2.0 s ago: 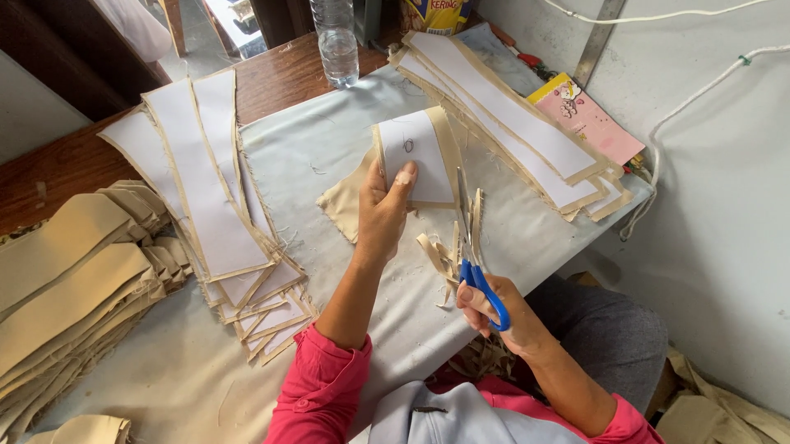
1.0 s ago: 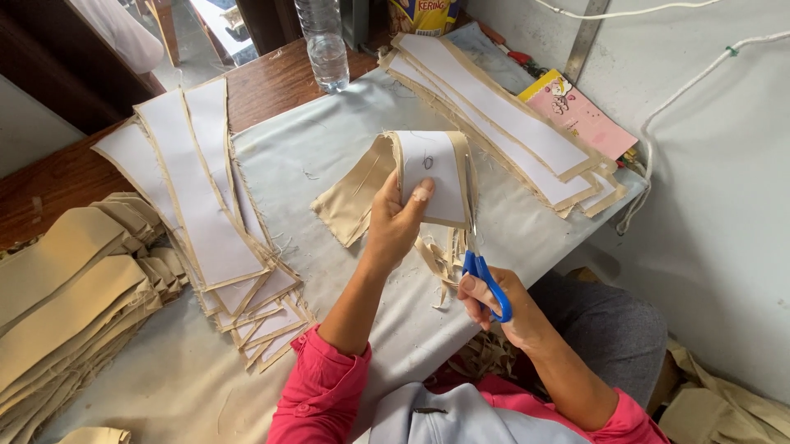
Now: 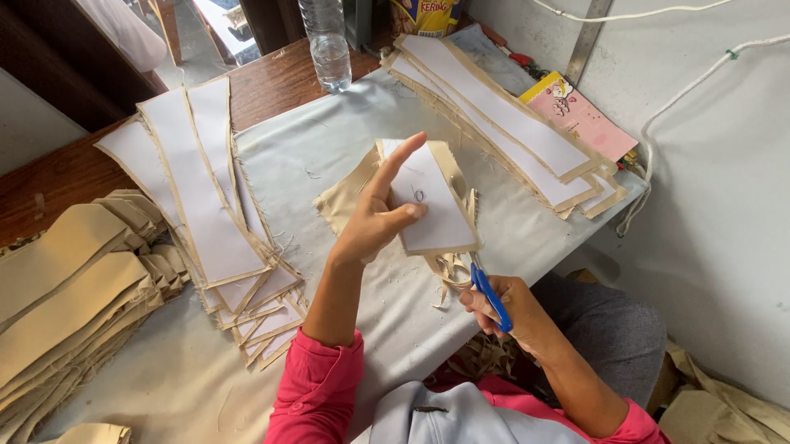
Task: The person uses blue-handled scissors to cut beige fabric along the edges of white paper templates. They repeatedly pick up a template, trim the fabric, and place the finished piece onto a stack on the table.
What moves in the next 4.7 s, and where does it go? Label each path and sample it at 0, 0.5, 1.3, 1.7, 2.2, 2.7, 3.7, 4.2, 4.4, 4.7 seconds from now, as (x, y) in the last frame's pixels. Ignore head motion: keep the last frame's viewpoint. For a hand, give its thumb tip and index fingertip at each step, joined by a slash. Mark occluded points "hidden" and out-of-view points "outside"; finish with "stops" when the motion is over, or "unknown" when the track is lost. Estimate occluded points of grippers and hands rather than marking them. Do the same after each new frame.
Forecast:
beige fabric piece with white template: (413, 183) (419, 186) (424, 185) (425, 185) (419, 183) (434, 192) (435, 199) (430, 207) (436, 207) (438, 209)
left hand: (422, 210)/(408, 135) (427, 230)/(443, 158) (444, 217)/(445, 151) (447, 223)/(439, 146) (434, 203)/(432, 158) (451, 225)/(445, 146) (447, 219)/(441, 143) (444, 206)/(441, 150) (450, 216)/(441, 140) (448, 215)/(441, 138)
right hand: (459, 295)/(472, 311) (461, 289)/(466, 310) (457, 288)/(461, 308) (456, 284)/(458, 307) (451, 291)/(458, 313) (460, 283)/(457, 306) (454, 275)/(455, 298) stops

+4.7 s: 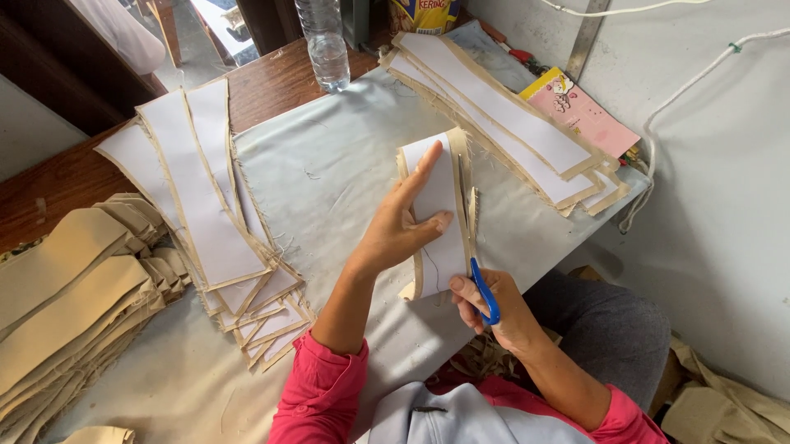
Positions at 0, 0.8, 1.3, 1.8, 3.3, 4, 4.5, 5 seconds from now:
blue-handled scissors: (472, 250) (475, 251) (463, 248) (465, 250) (476, 244) (477, 246) (476, 246) (490, 235)
beige fabric piece with white template: (436, 210) (434, 208) (424, 225) (422, 208) (443, 216) (440, 224) (441, 223) (455, 233)
left hand: (447, 215)/(438, 138) (445, 217)/(433, 143) (429, 214)/(426, 152) (432, 210)/(414, 131) (458, 232)/(452, 150) (445, 216)/(435, 136) (449, 217)/(437, 139) (465, 233)/(465, 161)
right hand: (451, 279)/(453, 304) (460, 284)/(454, 303) (448, 287)/(466, 297) (447, 282)/(461, 301) (456, 274)/(463, 303) (455, 278)/(458, 294) (455, 277)/(460, 301) (471, 267)/(473, 292)

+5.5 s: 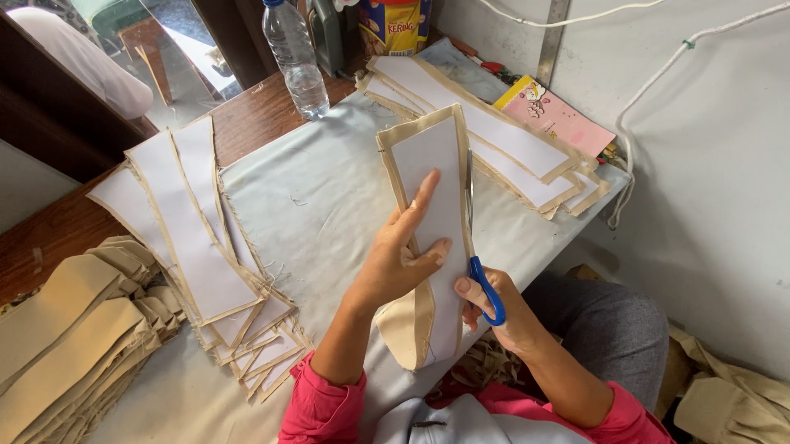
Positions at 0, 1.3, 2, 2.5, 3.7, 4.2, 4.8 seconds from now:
blue-handled scissors: (472, 247) (485, 233) (486, 235) (496, 229) (491, 236) stops
beige fabric piece with white template: (436, 247) (449, 254) (451, 254) (458, 261) (457, 273) stops
left hand: (443, 246)/(434, 174) (452, 259)/(457, 197) (453, 263)/(462, 197) (457, 269)/(470, 205) (450, 249)/(452, 194) (442, 250)/(445, 188) (439, 252)/(444, 189)
right hand: (453, 277)/(455, 299) (468, 259)/(484, 298) (456, 249)/(468, 289) (469, 242)/(474, 280) (468, 251)/(476, 286) (456, 255)/(467, 291) (456, 257)/(470, 292)

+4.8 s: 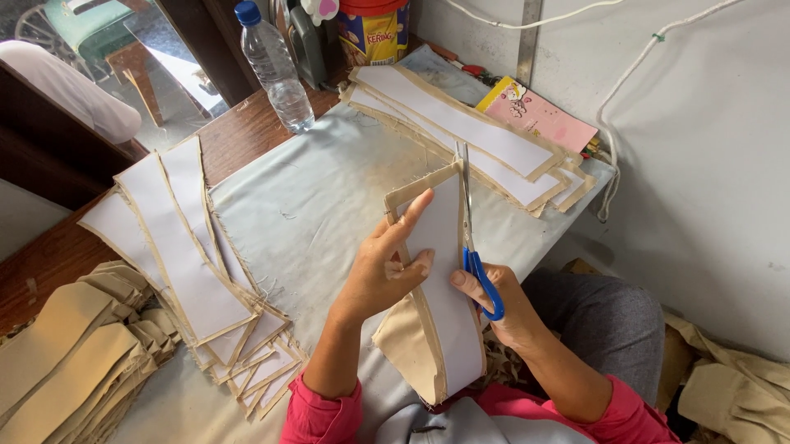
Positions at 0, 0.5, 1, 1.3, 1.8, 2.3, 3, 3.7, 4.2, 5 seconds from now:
blue-handled scissors: (470, 242) (526, 198) (554, 195) (513, 184) (454, 245) (441, 279) (446, 271) (450, 277) (454, 271) (459, 266)
beige fabric piece with white template: (442, 284) (456, 307) (417, 221) (371, 234) (321, 227) (321, 227) (330, 226) (330, 227) (341, 234) (352, 239)
left hand: (426, 258)/(425, 196) (452, 280)/(436, 202) (363, 214)/(338, 180) (483, 284)/(465, 264) (366, 209)/(380, 201) (381, 212)/(389, 213) (394, 215)/(389, 196) (398, 217)/(393, 200) (428, 230)/(412, 206) (435, 243)/(415, 210)
right hand: (440, 262)/(456, 297) (482, 222)/(493, 248) (517, 195)/(517, 206) (461, 204)/(463, 228) (434, 286)/(439, 291) (434, 324)/(443, 330) (439, 314)/(445, 323) (445, 318)/(458, 334) (445, 310)/(456, 325) (449, 304)/(453, 319)

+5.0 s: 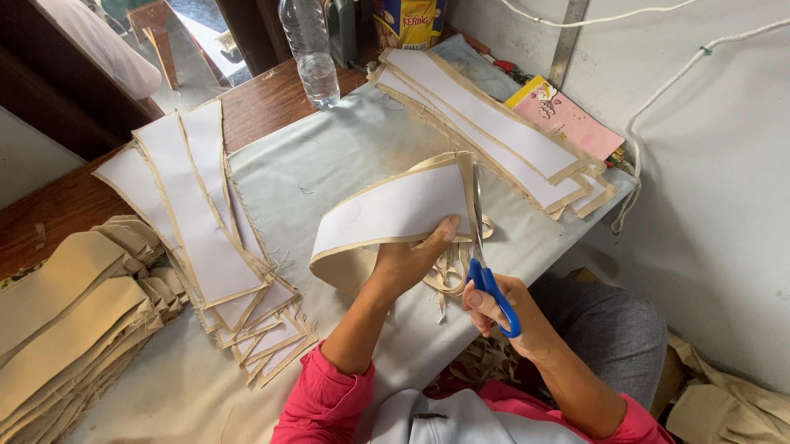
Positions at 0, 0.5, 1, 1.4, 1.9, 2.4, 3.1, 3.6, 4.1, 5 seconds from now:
blue-handled scissors: (478, 255) (476, 257) (484, 249) (482, 247) (460, 283) (454, 285) (454, 282) (460, 284) (456, 279) (456, 275)
beige fabric piece with white template: (374, 216) (374, 215) (379, 220) (380, 216) (331, 193) (325, 192) (324, 192) (328, 183) (333, 175) (333, 171)
left hand: (458, 229)/(440, 195) (455, 241)/(445, 197) (465, 241)/(450, 198) (466, 239)/(447, 198) (395, 195)/(396, 180) (385, 192)/(402, 188) (385, 190)/(398, 184) (370, 173)/(389, 192) (387, 183)/(393, 201) (387, 180)/(397, 196)
right hand: (464, 292)/(465, 307) (459, 292)/(466, 313) (465, 284)/(470, 303) (464, 284)/(467, 307) (458, 323)/(470, 339) (455, 328)/(465, 341) (456, 325)/(465, 340) (452, 321)/(469, 339) (448, 316)/(461, 332) (446, 311)/(462, 330)

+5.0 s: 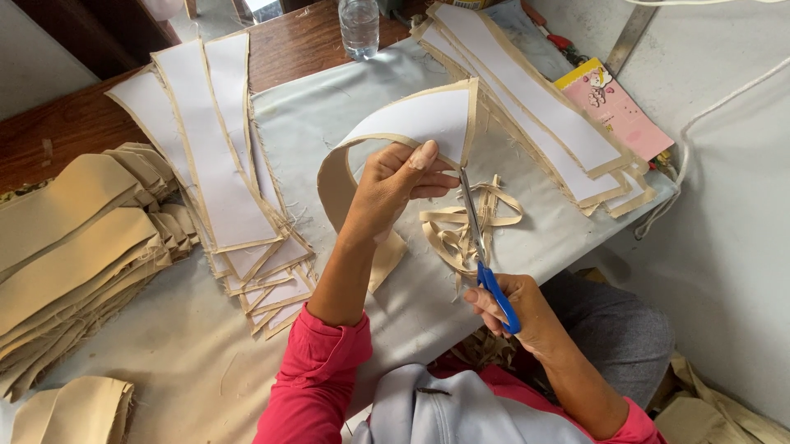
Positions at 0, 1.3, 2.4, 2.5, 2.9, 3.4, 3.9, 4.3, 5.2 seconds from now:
blue-handled scissors: (480, 257) (492, 256) (519, 244) (513, 245) (498, 253) (458, 272) (458, 264) stops
beige fabric piece with white template: (375, 126) (326, 150) (400, 117) (377, 111) (361, 108) (371, 106) (371, 94) (373, 92) (378, 93)
left hand: (433, 145)/(438, 164) (334, 163)/(332, 172) (413, 142)/(397, 126) (404, 141)/(382, 124) (383, 138)/(360, 119) (364, 129)/(347, 97) stops
right hand: (465, 292)/(477, 313) (478, 290)/(482, 310) (497, 273)/(493, 295) (492, 276)/(490, 298) (480, 287)/(482, 306) (450, 317)/(463, 330) (451, 309)/(459, 324) (447, 305)/(457, 319) (445, 301)/(460, 319)

